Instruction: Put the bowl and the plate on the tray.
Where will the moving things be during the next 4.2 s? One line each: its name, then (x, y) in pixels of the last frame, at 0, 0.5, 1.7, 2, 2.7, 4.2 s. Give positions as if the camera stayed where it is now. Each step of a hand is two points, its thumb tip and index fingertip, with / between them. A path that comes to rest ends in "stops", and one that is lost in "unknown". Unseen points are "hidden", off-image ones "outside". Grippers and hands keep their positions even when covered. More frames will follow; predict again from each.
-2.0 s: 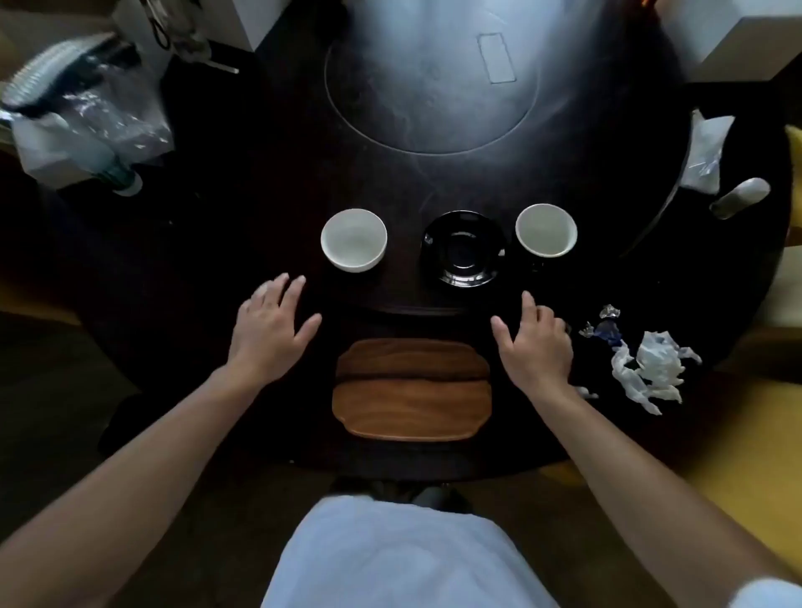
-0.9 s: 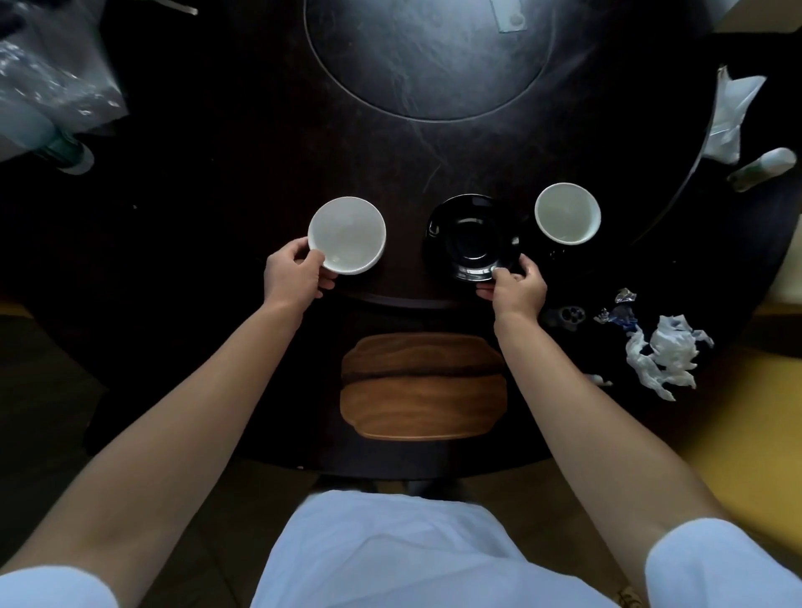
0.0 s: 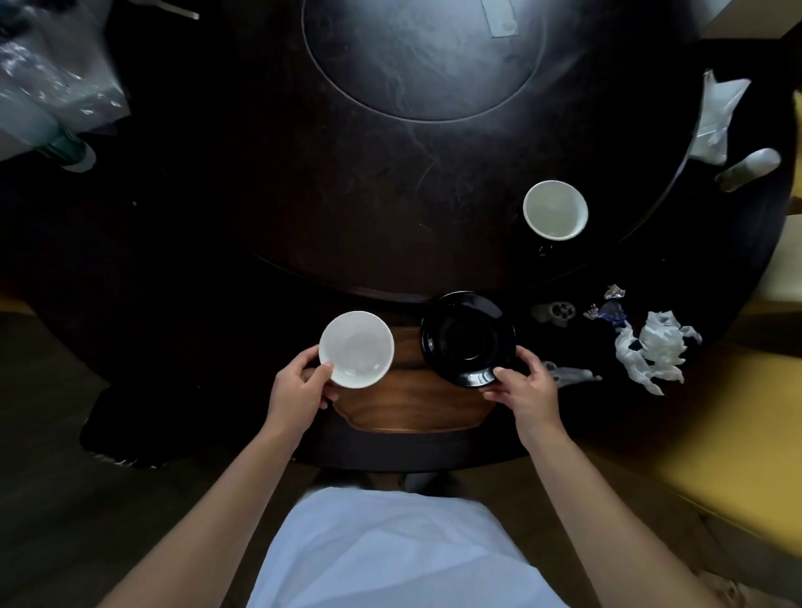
black saucer plate: (467, 338) (467, 357) (480, 351) stops
cup with white interior: (554, 213) (554, 213) (554, 213) (554, 213) (552, 213) (481, 339)
left hand: (328, 365)/(324, 347) (333, 373)/(326, 356) (333, 367)/(324, 353) (322, 291)/(319, 287) (374, 237)/(366, 205) (370, 236)/(364, 204)
right hand: (496, 371)/(510, 350) (497, 385)/(510, 366) (515, 367)/(516, 370) (553, 293)/(554, 292) (548, 248)/(535, 255) (483, 382)/(478, 390)

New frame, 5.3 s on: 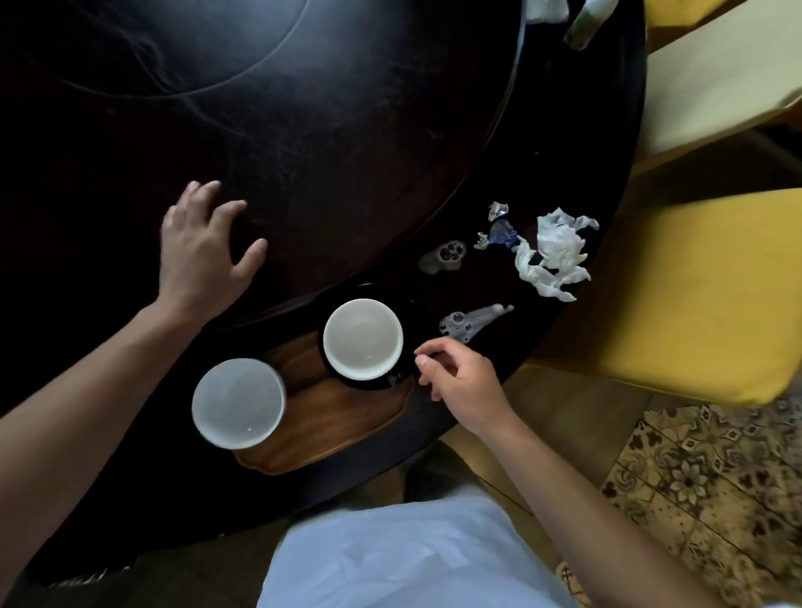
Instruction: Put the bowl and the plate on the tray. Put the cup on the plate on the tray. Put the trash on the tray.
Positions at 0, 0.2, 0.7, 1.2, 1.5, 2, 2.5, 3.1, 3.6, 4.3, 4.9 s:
blue foil candy wrapper: (500, 231) (500, 231) (500, 231) (508, 241) (502, 242) (504, 245) (497, 262) (497, 271) (421, 252) (234, 462) (265, 465)
crumpled white tissue wad: (561, 242) (561, 242) (555, 237) (551, 237) (569, 230) (580, 258) (552, 295) (550, 294) (565, 282) (443, 367) (348, 434)
twisted white paper towel: (536, 275) (536, 275) (536, 275) (536, 275) (536, 275) (536, 275) (532, 272) (532, 271) (544, 266) (410, 354) (331, 418)
left hand: (259, 239)/(236, 205) (396, 216)/(396, 178) (488, 248)/(517, 205) (504, 240)/(518, 228) (506, 233)/(507, 229) (502, 242)/(506, 231) (502, 261)/(509, 252) (498, 264)/(501, 263) (416, 251)/(426, 236) (224, 472)/(222, 452) (259, 473)/(251, 457)
right hand: (423, 359)/(418, 358) (536, 290)/(537, 275) (548, 254)/(567, 216) (545, 245)/(560, 229) (566, 233)/(573, 236) (572, 261)/(584, 257) (541, 285)/(552, 284) (541, 286)/(560, 283) (549, 270)/(569, 276) (415, 367)/(442, 360) (332, 432)/(355, 437)

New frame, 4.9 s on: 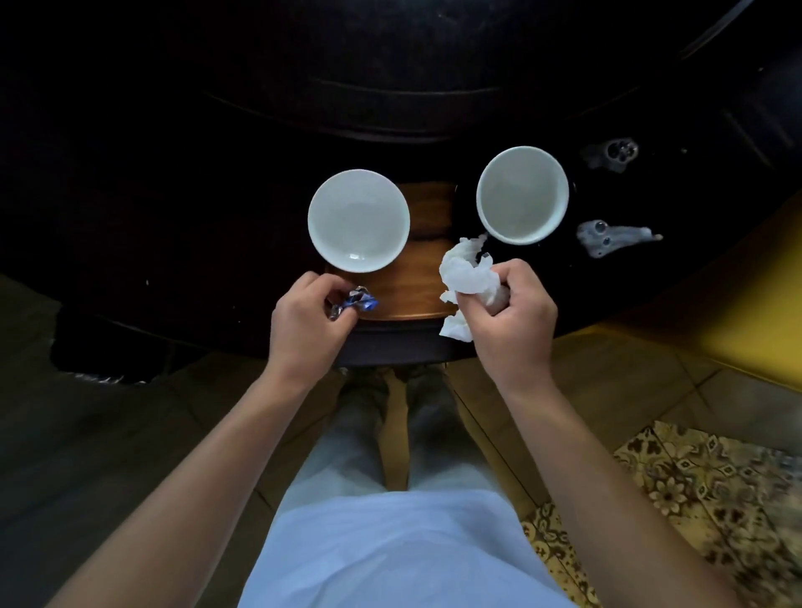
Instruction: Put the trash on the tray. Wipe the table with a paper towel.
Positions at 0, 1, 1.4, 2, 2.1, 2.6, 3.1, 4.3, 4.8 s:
blue foil candy wrapper: (357, 302) (367, 296) (370, 292) (379, 286) (376, 287) stops
crumpled white tissue wad: (476, 291) (431, 262) (441, 248) (453, 252) stops
twisted white paper towel: (464, 268) (417, 266) (422, 280) (427, 269) (429, 270) (427, 274) (432, 281) (704, 153) (675, 208)
left hand: (352, 307)/(348, 288) (362, 307)/(342, 275) (365, 303)/(355, 293) (374, 298)/(360, 286) (365, 299)/(353, 283) (383, 98)/(371, 60) (411, 72)/(408, 13) (584, 35)/outside (590, 34)/outside
right hand: (462, 283)/(486, 295) (423, 281)/(451, 250) (430, 287)/(443, 280) (426, 290)/(445, 262) (433, 287)/(451, 260) (432, 310)/(445, 268) (436, 310)/(444, 278) (691, 166)/(711, 168) (664, 206)/(673, 218)

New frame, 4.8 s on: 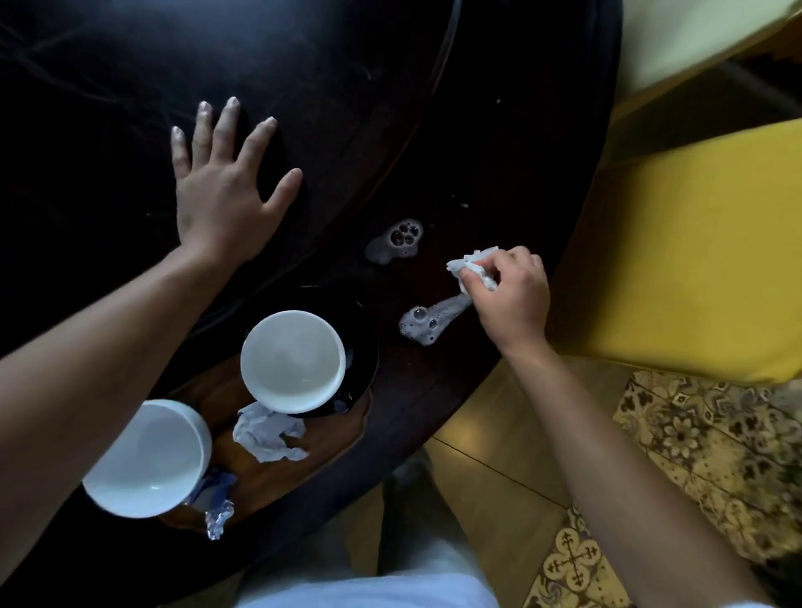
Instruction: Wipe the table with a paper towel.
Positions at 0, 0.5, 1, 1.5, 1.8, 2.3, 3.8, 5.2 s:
twisted white paper towel: (474, 268) (415, 326) (470, 233) (462, 276) (417, 343) (471, 263) (489, 246) (525, 170)
left hand: (294, 168)/(262, 116) (294, 167)/(263, 116) (296, 164)/(265, 113) (295, 163)/(265, 113) (298, 165)/(267, 115) (299, 161)/(269, 111) (308, 150)/(276, 101) (306, 153)/(274, 105)
right hand: (466, 268)/(481, 272) (410, 345)/(416, 336) (464, 242)/(475, 240) (460, 279)/(467, 275) (416, 361)/(423, 354) (474, 272)/(480, 269) (494, 244)/(504, 244) (531, 165)/(538, 167)

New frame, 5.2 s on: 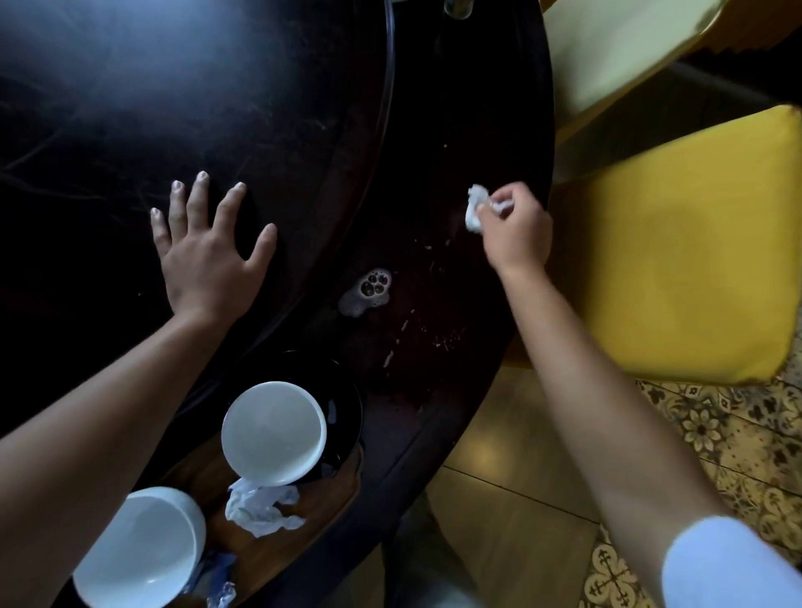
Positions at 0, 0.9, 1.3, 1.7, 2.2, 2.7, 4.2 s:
twisted white paper towel: (480, 208) (451, 194) (437, 137) (436, 303) (477, 231) (481, 123) (508, 107)
right hand: (484, 203)/(491, 204) (464, 197)/(464, 189) (450, 128)/(448, 127) (443, 304)/(446, 300) (485, 238)/(490, 230) (491, 134)/(480, 123) (509, 121)/(514, 102)

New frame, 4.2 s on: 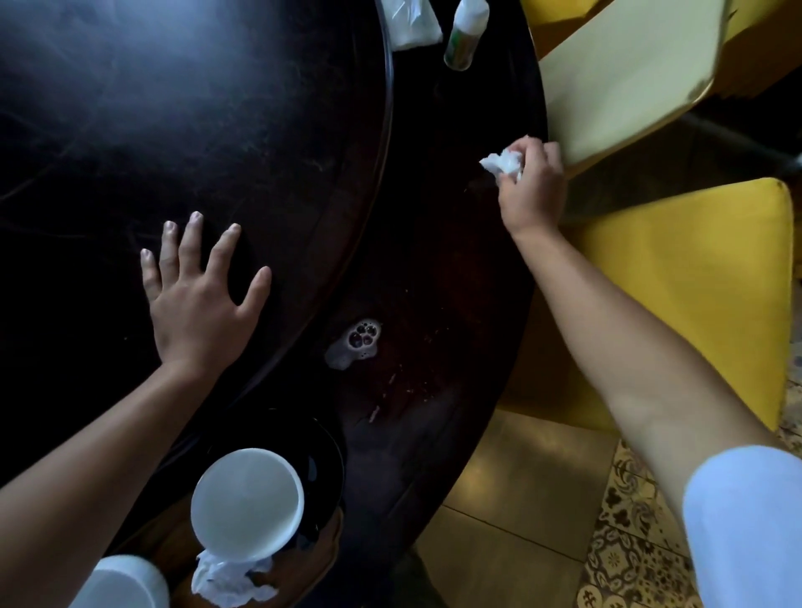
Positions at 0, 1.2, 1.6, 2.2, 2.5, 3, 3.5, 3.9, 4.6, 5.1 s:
twisted white paper towel: (504, 164) (496, 321) (513, 159) (416, 374) (360, 297) (392, 350) (359, 375) (416, 308) (386, 389) (399, 408)
right hand: (505, 178)/(510, 159) (504, 332)/(498, 312) (523, 169)/(518, 155) (430, 391)/(415, 374) (381, 310)/(362, 293) (419, 360)/(393, 355) (387, 393)/(364, 394) (438, 317)/(419, 303) (403, 397)/(389, 393) (408, 419)/(395, 423)

